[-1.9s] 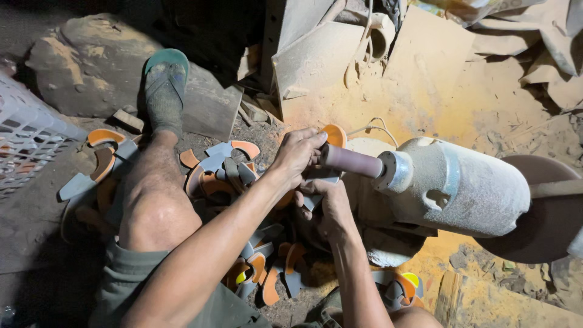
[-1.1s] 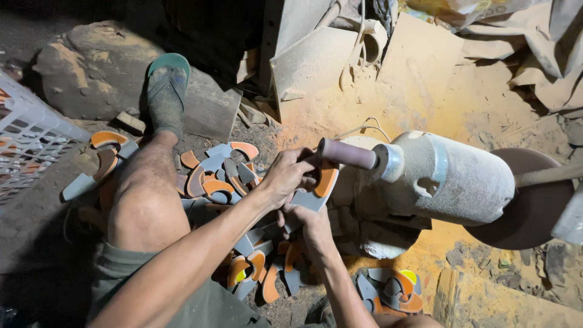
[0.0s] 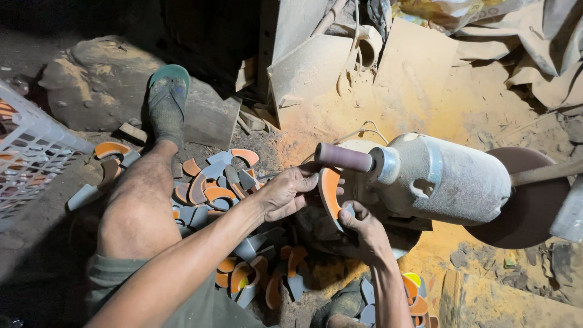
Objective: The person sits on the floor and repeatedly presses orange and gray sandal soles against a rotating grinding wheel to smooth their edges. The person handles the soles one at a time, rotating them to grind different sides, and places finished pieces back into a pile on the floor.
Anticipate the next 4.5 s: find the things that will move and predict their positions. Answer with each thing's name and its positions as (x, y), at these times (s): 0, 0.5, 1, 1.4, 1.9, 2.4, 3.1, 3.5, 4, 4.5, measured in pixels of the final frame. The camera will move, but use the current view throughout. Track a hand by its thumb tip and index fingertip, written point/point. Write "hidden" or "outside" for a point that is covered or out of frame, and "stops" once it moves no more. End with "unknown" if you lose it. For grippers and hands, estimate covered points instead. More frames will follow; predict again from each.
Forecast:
curved orange and gray sole piece: (331, 199) (332, 193) (332, 177) (332, 176) (330, 200) (328, 204) (327, 189) (329, 175) (323, 196) (335, 204)
left hand: (319, 175)/(336, 176) (321, 159)/(334, 155) (325, 132)/(335, 131) (324, 133)/(332, 132) (320, 171)/(332, 173) (322, 179)/(337, 181) (320, 144)/(330, 154) (325, 125)/(329, 131) (322, 165)/(326, 160) (328, 186)/(338, 185)
right hand: (341, 211)/(341, 214) (343, 193)/(338, 211) (339, 181)/(330, 186) (339, 182)/(330, 184) (342, 204)/(336, 215) (338, 213)/(330, 224) (337, 188)/(325, 199) (333, 183)/(328, 180) (332, 198)/(320, 203) (329, 215)/(319, 218)

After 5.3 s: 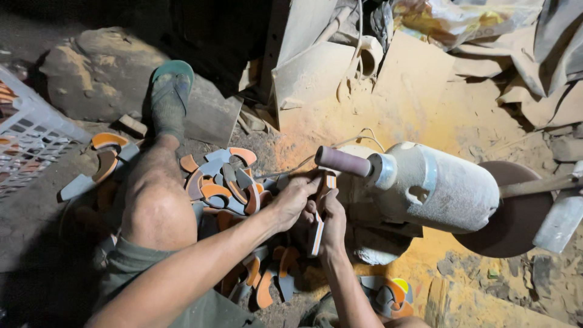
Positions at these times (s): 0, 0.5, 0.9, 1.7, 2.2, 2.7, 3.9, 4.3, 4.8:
curved orange and gray sole piece: (322, 208) (321, 202) (320, 202) (307, 193) (337, 148) (340, 146) (331, 175) (323, 187) (332, 175)
left hand: (319, 178)/(322, 193) (317, 178)/(317, 188) (312, 179)/(324, 174) (308, 159)/(315, 159) (323, 162)/(330, 160) (328, 156)/(334, 150) (325, 163)/(331, 161) (317, 181)/(324, 184) (320, 157)/(328, 154)
right hand: (337, 188)/(318, 200) (335, 181)/(320, 193) (327, 189)/(321, 194) (292, 210)/(290, 212) (317, 183)/(315, 195) (320, 181)/(318, 194) (322, 188)/(334, 194) (325, 202)/(333, 206) (327, 188)/(331, 192)

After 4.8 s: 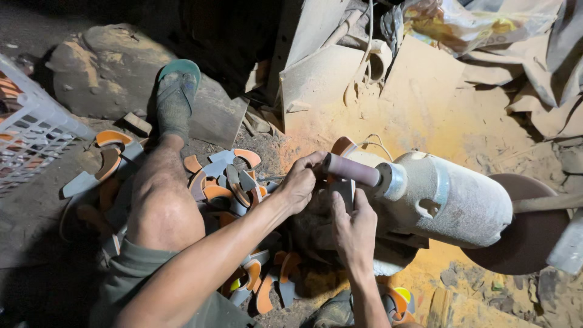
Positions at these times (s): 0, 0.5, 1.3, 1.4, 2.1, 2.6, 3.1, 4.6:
curved orange and gray sole piece: (340, 182) (330, 198) (340, 186) (339, 186) (328, 202) (321, 200) (331, 182) (331, 181)
left hand: (328, 162)/(337, 160) (321, 184)/(317, 187) (336, 160)/(341, 156) (335, 160)/(340, 156) (316, 188)/(320, 185) (321, 157)/(328, 163) (329, 130)/(338, 130) (323, 130)/(331, 129)
right hand: (335, 196)/(338, 200) (338, 215)/(336, 217) (337, 191)/(333, 192) (337, 191)/(334, 193) (342, 225)/(337, 214) (339, 210)/(322, 209) (342, 192)/(331, 195) (342, 188)/(333, 195)

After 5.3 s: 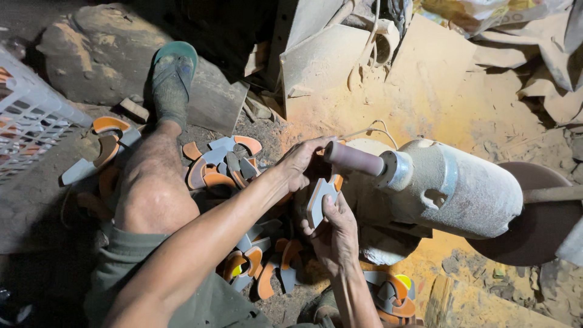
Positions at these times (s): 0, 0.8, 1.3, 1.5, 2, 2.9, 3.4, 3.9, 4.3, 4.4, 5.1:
curved orange and gray sole piece: (329, 186) (321, 192) (324, 193) (319, 196) (344, 146) (350, 142) (335, 142) (337, 143) (339, 142) (339, 143) (334, 194)
left hand: (332, 135)/(339, 149) (324, 173)/(333, 174) (327, 173)/(337, 170) (319, 174)/(329, 169) (325, 160)/(334, 159) (335, 154)/(344, 146) (328, 160)/(339, 163) (332, 157)/(339, 157) (333, 157)/(339, 157) (331, 163)/(339, 162) (324, 190)/(335, 169)
right hand: (329, 196)/(321, 183) (331, 186)/(309, 200) (334, 188)/(312, 201) (338, 196)/(305, 211) (315, 183)/(317, 183) (318, 173)/(316, 185) (317, 187)/(319, 196) (328, 183)/(332, 192) (328, 184)/(333, 190) (326, 185)/(330, 185) (322, 207)/(323, 214)

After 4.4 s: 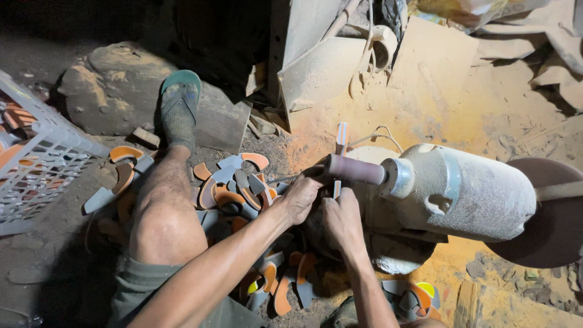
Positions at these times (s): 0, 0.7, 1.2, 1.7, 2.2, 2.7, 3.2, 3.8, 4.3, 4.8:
curved orange and gray sole piece: (340, 154) (337, 207) (336, 191) (339, 184) (336, 194) (336, 203) (337, 182) (335, 206) (333, 179) (334, 204)
left hand: (333, 175)/(340, 174) (327, 203)/(336, 181) (331, 166)/(340, 162) (335, 162)/(340, 157) (328, 163)/(340, 160) (333, 183)/(345, 178) (340, 158)/(345, 151) (332, 186)/(343, 182) (326, 155)/(333, 147) (329, 184)/(337, 177)
right hand: (330, 197)/(335, 197) (326, 221)/(327, 228) (316, 193)/(318, 204) (321, 191)/(322, 202) (317, 197)/(319, 207) (315, 213)/(319, 228) (320, 190)/(324, 201) (313, 217)/(318, 233) (317, 183)/(324, 195) (315, 212)/(318, 226)

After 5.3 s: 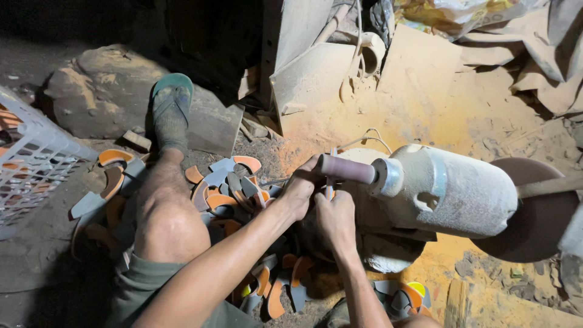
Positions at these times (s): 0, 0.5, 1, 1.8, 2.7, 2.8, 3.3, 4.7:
curved orange and gray sole piece: (330, 188) (331, 199) (327, 224) (330, 195) (327, 223) (328, 224) (332, 201) (327, 208)
left hand: (320, 157)/(334, 158) (327, 183)/(335, 179) (323, 182)/(330, 184) (332, 161)/(339, 153) (334, 186)/(344, 192) (327, 190)/(340, 187) (325, 165)/(331, 173) (321, 172)/(330, 168)
right hand: (320, 195)/(324, 208) (320, 210)/(326, 213) (339, 204)/(328, 216) (335, 181)/(326, 181) (338, 202)/(324, 218) (341, 203)/(323, 221) (338, 187)/(334, 193) (332, 186)/(318, 207)

